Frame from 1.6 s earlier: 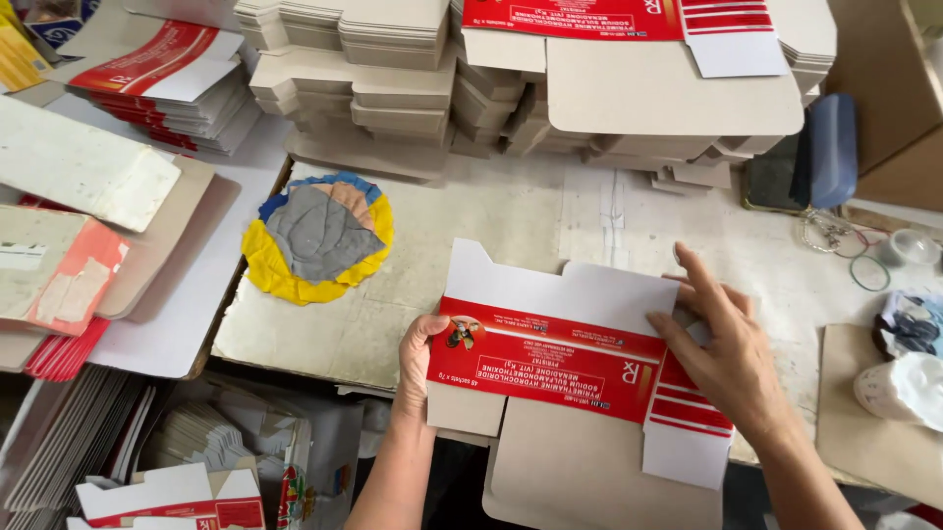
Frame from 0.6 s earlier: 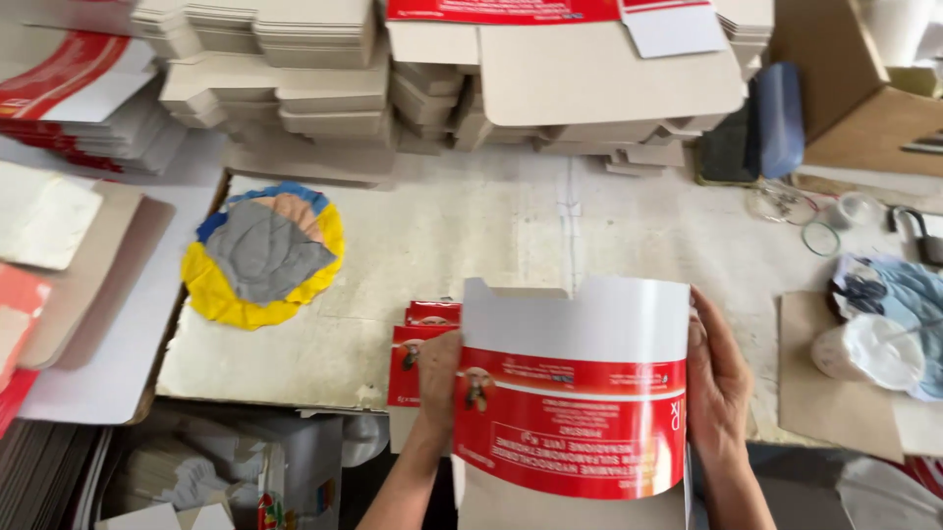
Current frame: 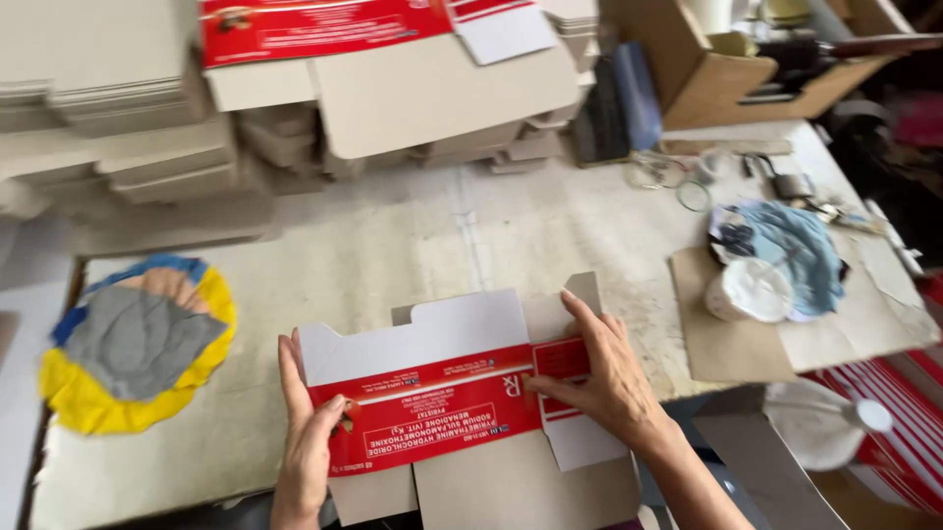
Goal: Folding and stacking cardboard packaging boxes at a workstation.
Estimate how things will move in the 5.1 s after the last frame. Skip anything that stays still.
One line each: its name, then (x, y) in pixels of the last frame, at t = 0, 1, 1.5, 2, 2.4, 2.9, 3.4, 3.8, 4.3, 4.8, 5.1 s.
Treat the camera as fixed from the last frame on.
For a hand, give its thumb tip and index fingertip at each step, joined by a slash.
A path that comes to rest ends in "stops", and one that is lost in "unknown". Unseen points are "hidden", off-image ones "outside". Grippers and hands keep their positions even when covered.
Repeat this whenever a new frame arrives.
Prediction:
red and white carton blank: (464, 420) (484, 410) (488, 404) (490, 410) (487, 404) (486, 409) (491, 404) (506, 412) (512, 435) (500, 433) (462, 412)
left hand: (336, 387)/(292, 332) (425, 425)/(360, 357) (434, 420)/(357, 361) (443, 420)/(363, 356) (440, 413)/(363, 376) (460, 415)/(383, 384) (455, 326)/(461, 270) (517, 375)/(509, 356) (536, 448)/(501, 439) (492, 414)/(475, 408) (436, 353)/(422, 316)
right hand: (532, 385)/(566, 294) (683, 303)/(682, 260) (687, 305)/(678, 277) (628, 310)/(601, 300) (597, 305)/(584, 289) (442, 358)/(384, 351) (581, 346)/(644, 285) (584, 423)/(589, 294) (485, 362)/(429, 261) (596, 310)/(611, 221) (528, 314)/(538, 263)

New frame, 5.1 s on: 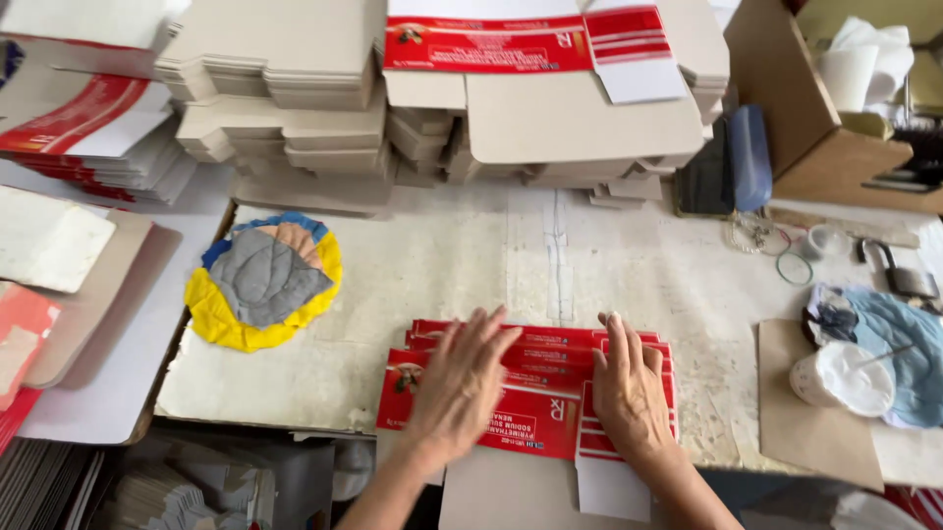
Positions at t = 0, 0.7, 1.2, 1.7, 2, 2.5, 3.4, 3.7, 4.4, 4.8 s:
red and white carton blank: (523, 434) (505, 424) hidden hidden hidden hidden hidden hidden hidden hidden
red and white carton blank: (538, 66) (507, 83) (507, 414) (531, 428) (528, 441) (591, 448) (532, 420) (546, 423) stops
left hand: (511, 371)/(505, 334) (530, 380)/(503, 319) (544, 373)/(532, 331) (440, 370)/(469, 358) (403, 371)/(454, 344) (488, 388)/(472, 415) (433, 348)/(402, 284) (504, 422)/(434, 338) (500, 427)/(440, 345) (504, 418)/(442, 360)
right hand: (605, 358)/(628, 310) (541, 146)/(514, 72) (587, 499)/(545, 457) (584, 414)/(621, 342) (648, 369)/(675, 319) (716, 373)/(748, 332) (607, 400)/(672, 334) (620, 394)/(694, 322) (715, 364)/(674, 344) (664, 351)/(646, 333)

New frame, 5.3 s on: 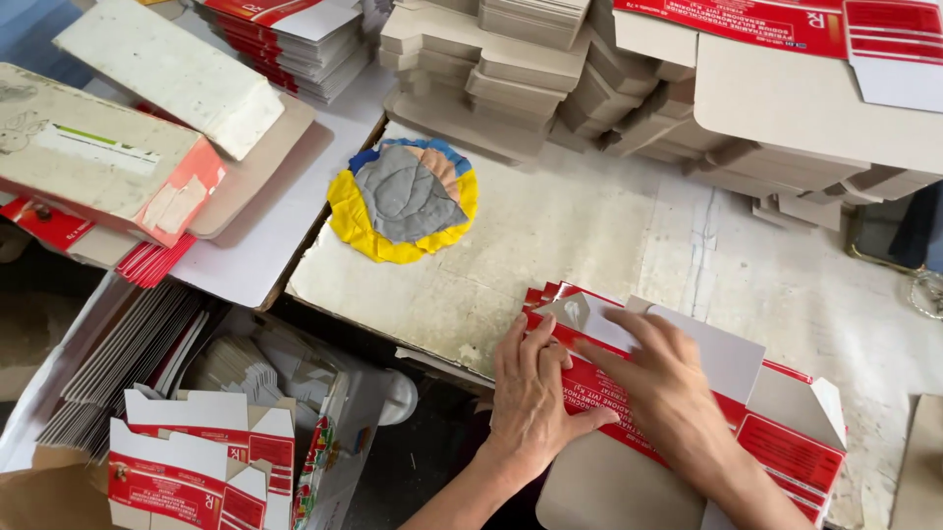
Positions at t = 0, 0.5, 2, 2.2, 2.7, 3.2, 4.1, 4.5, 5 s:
red and white carton blank: (670, 427) (705, 437) (648, 446) (653, 429) (638, 415) (637, 430) (554, 378) (518, 355) hidden
red and white carton blank: (796, 59) (796, 59) (796, 59) (796, 59) (796, 55) (844, 71) (634, 428) (728, 455) (646, 418)
left hand: (615, 421)/(561, 353) (711, 345)/(748, 311) (610, 371)/(601, 354) (661, 402)/(658, 325) (660, 404)/(644, 321) (660, 405)/(647, 320) (512, 305)/(557, 289) (614, 352)/(599, 362) (513, 300)/(549, 295)
right hand: (635, 380)/(594, 336) (847, 441)/outside (764, 386)/(828, 342) (737, 364)/(763, 312) (806, 150)/(786, 65) (848, 149)/(893, 42) (726, 392)/(806, 320) (926, 401)/outside (738, 410)/(830, 364)

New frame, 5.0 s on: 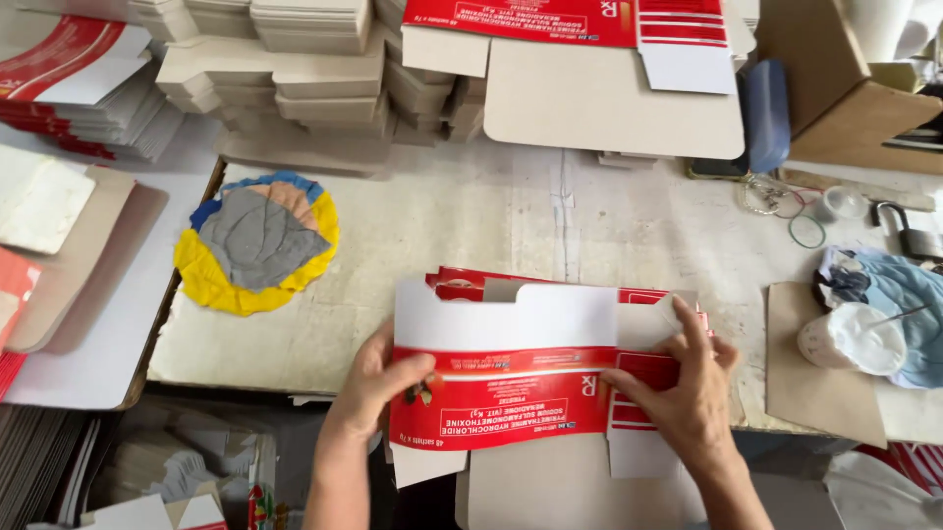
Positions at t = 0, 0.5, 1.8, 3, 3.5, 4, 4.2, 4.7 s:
red and white carton blank: (538, 405) (546, 402) (567, 404) (566, 410) (592, 418) (611, 429) (599, 448) (551, 432)
left hand: (379, 330)/(423, 313) (495, 416)/(423, 334) (509, 413)/(447, 329) (534, 431)/(484, 372) (565, 356)/(572, 339) (640, 472)/(599, 449) (638, 449)/(598, 432) (520, 392)/(510, 392)
right hand: (619, 370)/(676, 306) (614, 364)/(682, 292) (712, 340)/(694, 325) (661, 364)/(681, 336) (696, 407)/(756, 333) (596, 359)/(578, 248) (637, 384)/(615, 283) (679, 360)/(733, 276)

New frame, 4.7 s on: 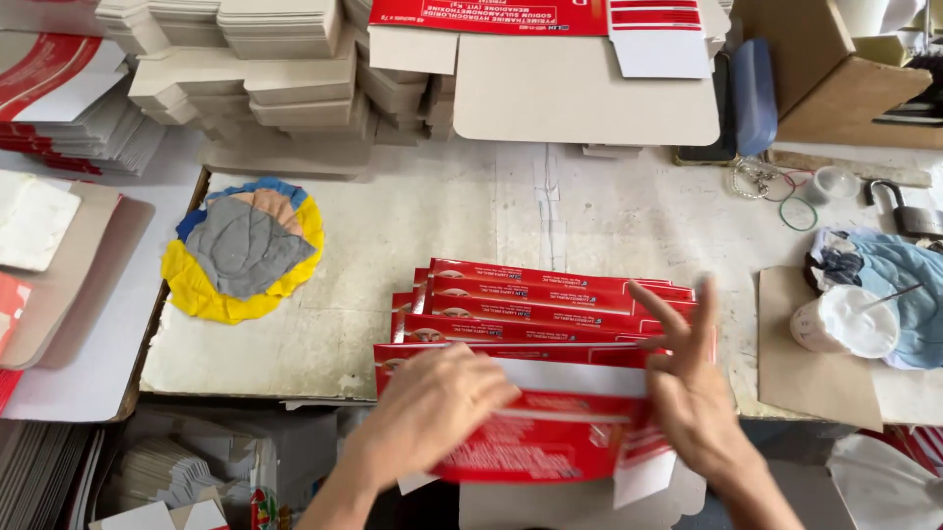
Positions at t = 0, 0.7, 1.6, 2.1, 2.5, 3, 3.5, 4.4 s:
red and white carton blank: (538, 434) (534, 406) hidden hidden hidden hidden hidden hidden
red and white carton blank: (548, 41) (521, 47) (502, 406) (543, 423) (575, 426) (531, 390) (536, 384) (548, 396)
round yellow, grey and blue cloth: (243, 249) (243, 249) (243, 249) (243, 249) (243, 249) (243, 249) (243, 249) (262, 246)
left hand: (509, 393)/(500, 393) (557, 400)/(531, 315) (359, 339)/(413, 299) (427, 347)/(441, 303) (463, 359)/(473, 374) (480, 405)/(474, 365) outside/(558, 496) (326, 286)/(287, 263)
right hand: (669, 360)/(724, 273) (555, 154)/(535, 65) (567, 370)/(621, 285) (681, 301)/(749, 242) (709, 353)/(731, 303) (580, 359)/(647, 283) (578, 351)/(649, 275) (602, 355)/(669, 293)

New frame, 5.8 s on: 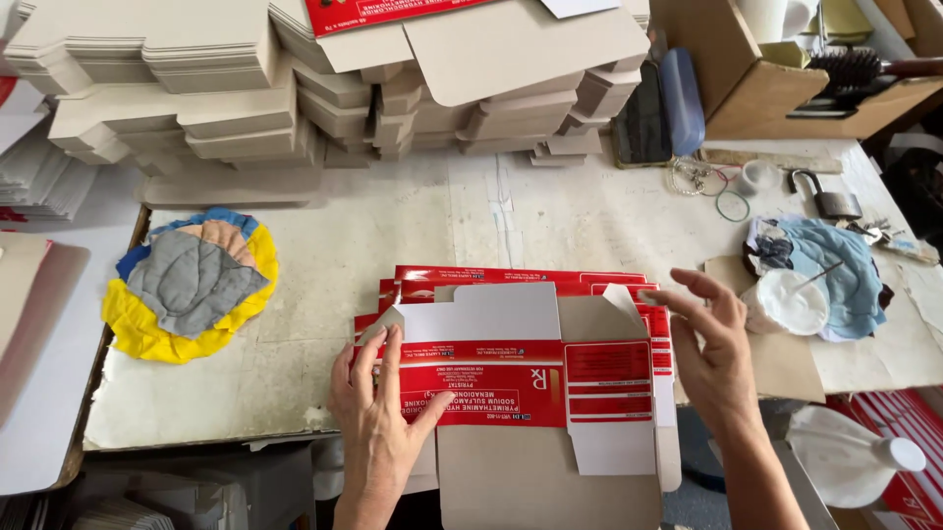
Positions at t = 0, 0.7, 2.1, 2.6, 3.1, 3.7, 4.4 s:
red and white carton blank: (516, 400) (516, 402) (524, 411) (536, 459) (536, 458) (500, 411) (349, 455)
red and white carton blank: (486, 22) (486, 22) (486, 22) (486, 22) (486, 22) (486, 22) (485, 353)
left hand: (454, 399)/(392, 335) (452, 396)/(389, 360) (531, 423)/(499, 394) (586, 470)/(544, 449) (553, 463)/(528, 452) (522, 380)/(493, 307) (502, 374)/(478, 301)
right hand: (675, 318)/(657, 285) (622, 304)/(607, 290) (601, 448)/(586, 318) (570, 380)/(521, 298) (648, 330)/(678, 245) (570, 311)/(565, 252) (548, 430)/(489, 407)

